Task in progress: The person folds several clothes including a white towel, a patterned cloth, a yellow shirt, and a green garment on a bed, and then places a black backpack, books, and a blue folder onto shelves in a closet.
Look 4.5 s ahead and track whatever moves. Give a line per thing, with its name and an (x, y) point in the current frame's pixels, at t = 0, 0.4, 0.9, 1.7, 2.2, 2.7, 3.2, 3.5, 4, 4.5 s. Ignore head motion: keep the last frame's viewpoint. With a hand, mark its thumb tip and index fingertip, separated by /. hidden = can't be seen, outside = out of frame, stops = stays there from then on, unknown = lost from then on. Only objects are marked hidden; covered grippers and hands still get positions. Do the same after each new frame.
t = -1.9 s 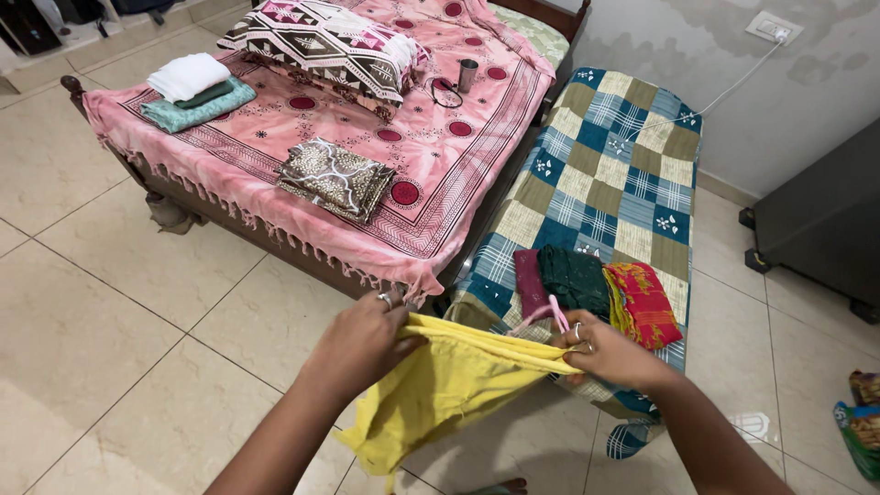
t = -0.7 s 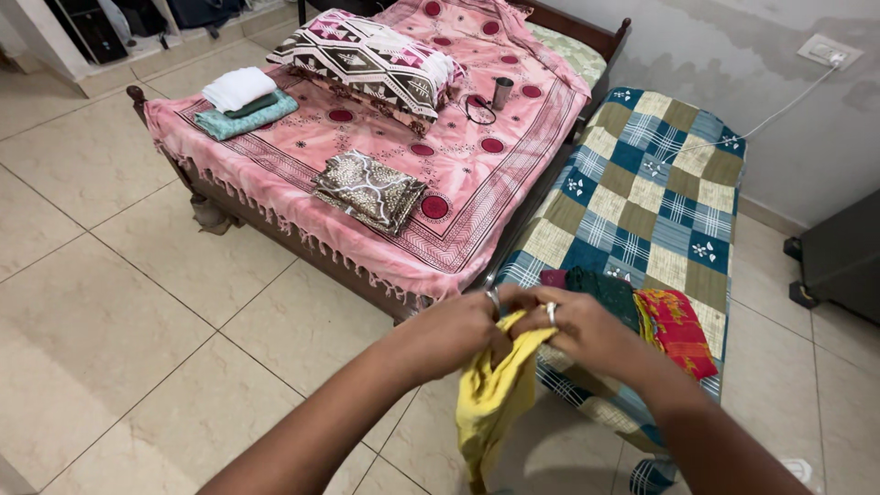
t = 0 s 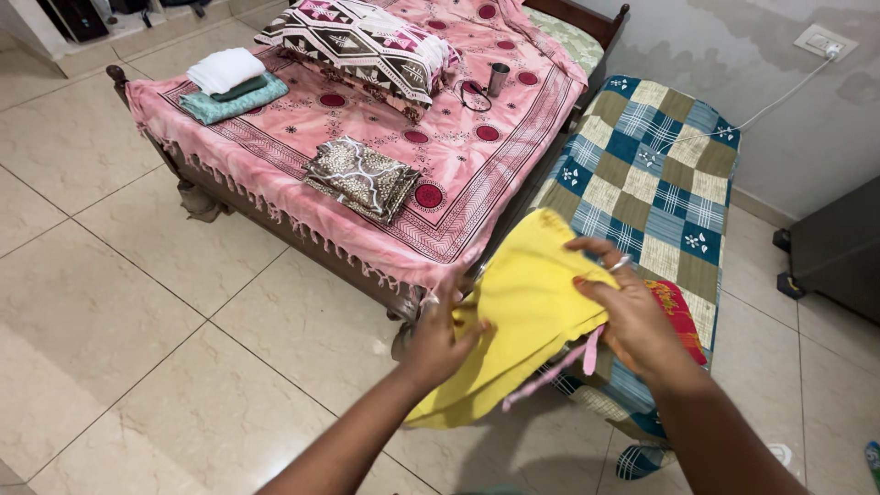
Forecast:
yellow shirt: (520, 313) (558, 297) (590, 297) (628, 300) (486, 407) (490, 368) (473, 393) (484, 392) (517, 364) (506, 421)
left hand: (485, 324)/(459, 267) (493, 371)/(488, 344) (504, 402)/(486, 361) (514, 438)/(524, 418) (492, 367)/(503, 358) (468, 356)/(481, 350) (466, 362)/(476, 364) (459, 348)/(477, 350) (486, 349)/(498, 338) (535, 370)/(520, 359)
right hand: (573, 281)/(567, 244) (638, 266)/(636, 228) (651, 258)/(664, 227) (682, 218)/(651, 207) (541, 385)/(539, 381) (544, 376)/(547, 379) (543, 352)/(544, 356) (539, 355)/(534, 350) (570, 336)/(557, 332) (530, 417)/(535, 331)

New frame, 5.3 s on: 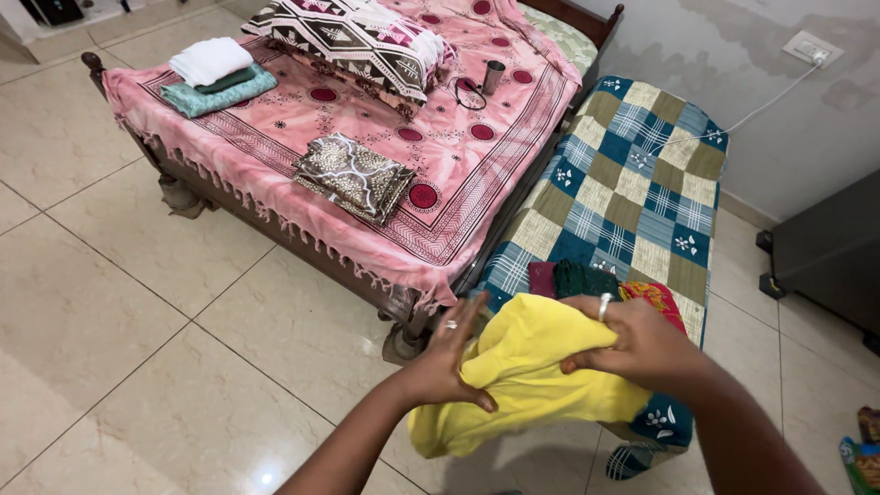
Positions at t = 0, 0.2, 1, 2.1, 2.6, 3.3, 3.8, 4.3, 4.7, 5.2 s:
yellow shirt: (529, 374) (542, 366) (496, 377) (487, 324) (510, 279) (551, 220) (553, 201) (480, 146) (457, 130) (465, 96)
left hand: (492, 402)/(483, 303) (493, 428)/(510, 377) (422, 294)/(415, 286) (418, 287)/(430, 260) (443, 314)/(439, 272) (510, 240)/(504, 229) (517, 211)/(498, 204) (423, 175)/(393, 173) (431, 208)/(439, 205) (400, 160)/(395, 159)
right hand: (563, 369)/(547, 311) (583, 321)/(570, 272) (529, 334)/(544, 303) (520, 346)/(521, 300) (535, 316)/(536, 261) (526, 252)/(516, 212) (522, 232)/(498, 187) (505, 143)/(500, 142) (500, 148)/(480, 152) (507, 137)/(486, 142)

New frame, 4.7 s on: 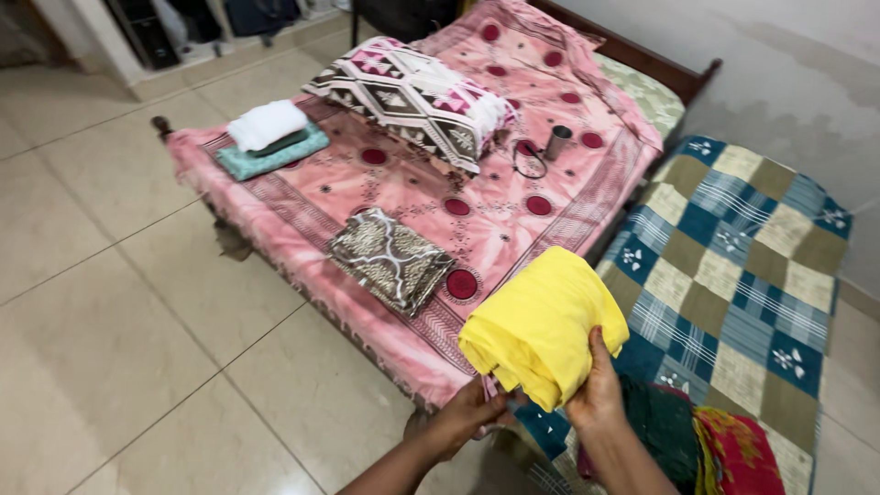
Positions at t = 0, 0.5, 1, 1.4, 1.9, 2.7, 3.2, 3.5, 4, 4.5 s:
yellow shirt: (543, 327) (554, 266) (530, 226) (510, 256) (500, 220) (543, 200) stops
dark green garment: (657, 429) (657, 429) (657, 429) (657, 429) (657, 429) (657, 429) (657, 429) (657, 429) (638, 358) (628, 319)
left hand: (499, 399)/(509, 385) (465, 306)/(459, 298) (497, 276)/(512, 286) (494, 290)/(495, 292) (470, 255)/(464, 240) (517, 302)/(526, 281) (513, 295)/(529, 275) (490, 303)/(500, 281) (513, 319)/(523, 286) (557, 279)/(540, 271)
right hand: (597, 329)/(567, 319) (603, 299)/(574, 292) (562, 295)/(560, 294) (485, 360)/(492, 367) (495, 385)/(499, 394) (503, 401)/(504, 404) (570, 444)/(573, 461) (622, 421)/(627, 447) (643, 374)/(629, 380) (638, 339)/(659, 342)

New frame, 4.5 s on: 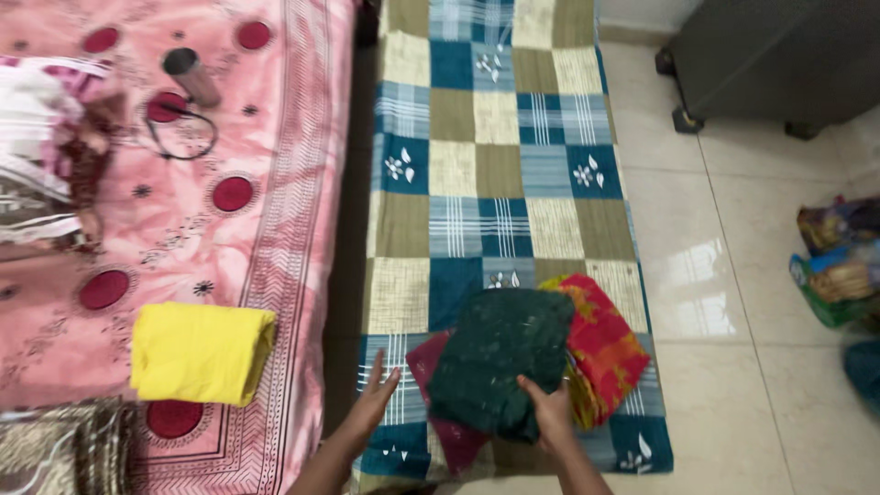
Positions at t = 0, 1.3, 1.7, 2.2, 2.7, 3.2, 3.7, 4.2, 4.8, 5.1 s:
dark green garment: (502, 360) (134, 429) (141, 413) (145, 419) (176, 403) (149, 413) (166, 411) (138, 419) (124, 426) (122, 429)
left hand: (399, 369)/(380, 347) (81, 433)/(128, 427) (42, 427)/outside (205, 416)/(201, 403) (251, 369)/(277, 352) (218, 364)/(204, 356) (234, 371)/(247, 365) (237, 353)/(240, 334) (231, 364)/(235, 355) (188, 373)/(205, 357)
right hand: (521, 379)/(544, 360) (217, 434)/(234, 380) (262, 420)/(287, 378) (243, 404)/(258, 386) (323, 366)/(305, 377) (261, 390)/(270, 381) (271, 365)/(297, 361) (276, 385)/(277, 385) (235, 422)/(246, 383) (212, 425)/(239, 380)

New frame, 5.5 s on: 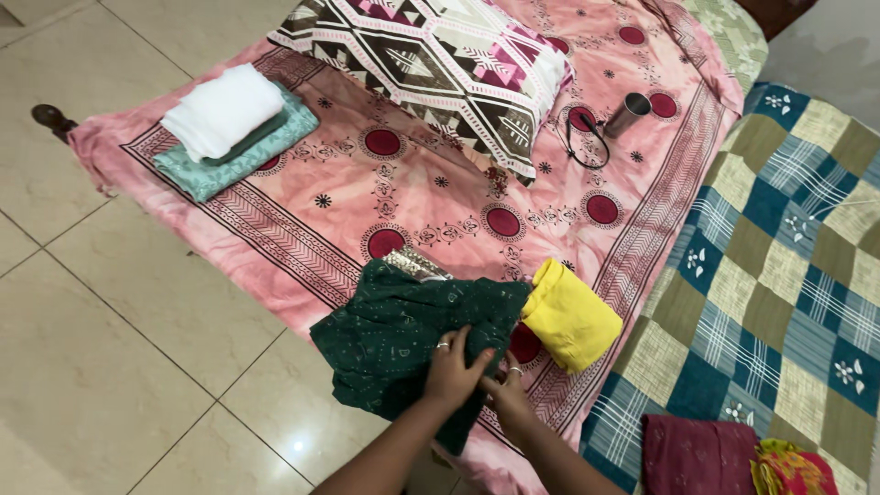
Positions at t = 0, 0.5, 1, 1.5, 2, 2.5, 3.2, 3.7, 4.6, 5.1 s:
dark green garment: (413, 344) (396, 337) (464, 358) (460, 372) (526, 413) (609, 466) (537, 437) (496, 335) (455, 302) (493, 325)
left hand: (487, 353)/(465, 323) (386, 316)/(373, 309) (439, 330)/(447, 322) (433, 328)/(438, 311) (452, 364)/(484, 371) (524, 452)/(523, 360) (517, 411)/(573, 382) (482, 280)/(505, 248) (426, 309)/(405, 259) (485, 323)/(452, 285)
right hand: (480, 378)/(504, 351) (440, 371)/(449, 327) (505, 359)/(476, 363) (474, 395)/(491, 363) (572, 445)/(548, 431) outside/(645, 474) (567, 440)/(576, 377) (525, 305)/(541, 273) (505, 307)/(519, 268) (512, 322)/(518, 310)

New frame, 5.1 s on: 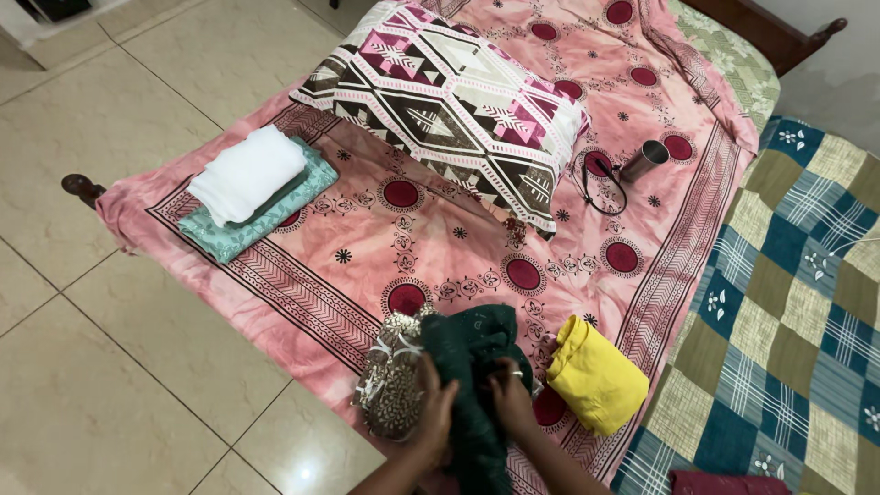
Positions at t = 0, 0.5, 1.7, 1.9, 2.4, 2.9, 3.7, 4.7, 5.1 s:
dark green garment: (472, 385) (579, 433) outside outside (686, 385) (670, 307) (647, 301) (756, 430) (756, 430)
left hand: (460, 388)/(422, 351) (554, 412)/(560, 378) (500, 387)/(543, 422) (549, 384)/(557, 387) (572, 340)/(564, 305) (557, 307)/(543, 278) (546, 289)/(536, 292) (643, 454)/(661, 424) outside
right hand: (492, 376)/(499, 359) (558, 401)/(573, 380) outside/(576, 489) outside/(591, 467) (618, 371)/(617, 354) (571, 372)/(597, 323) (575, 384)/(599, 334) outside outside

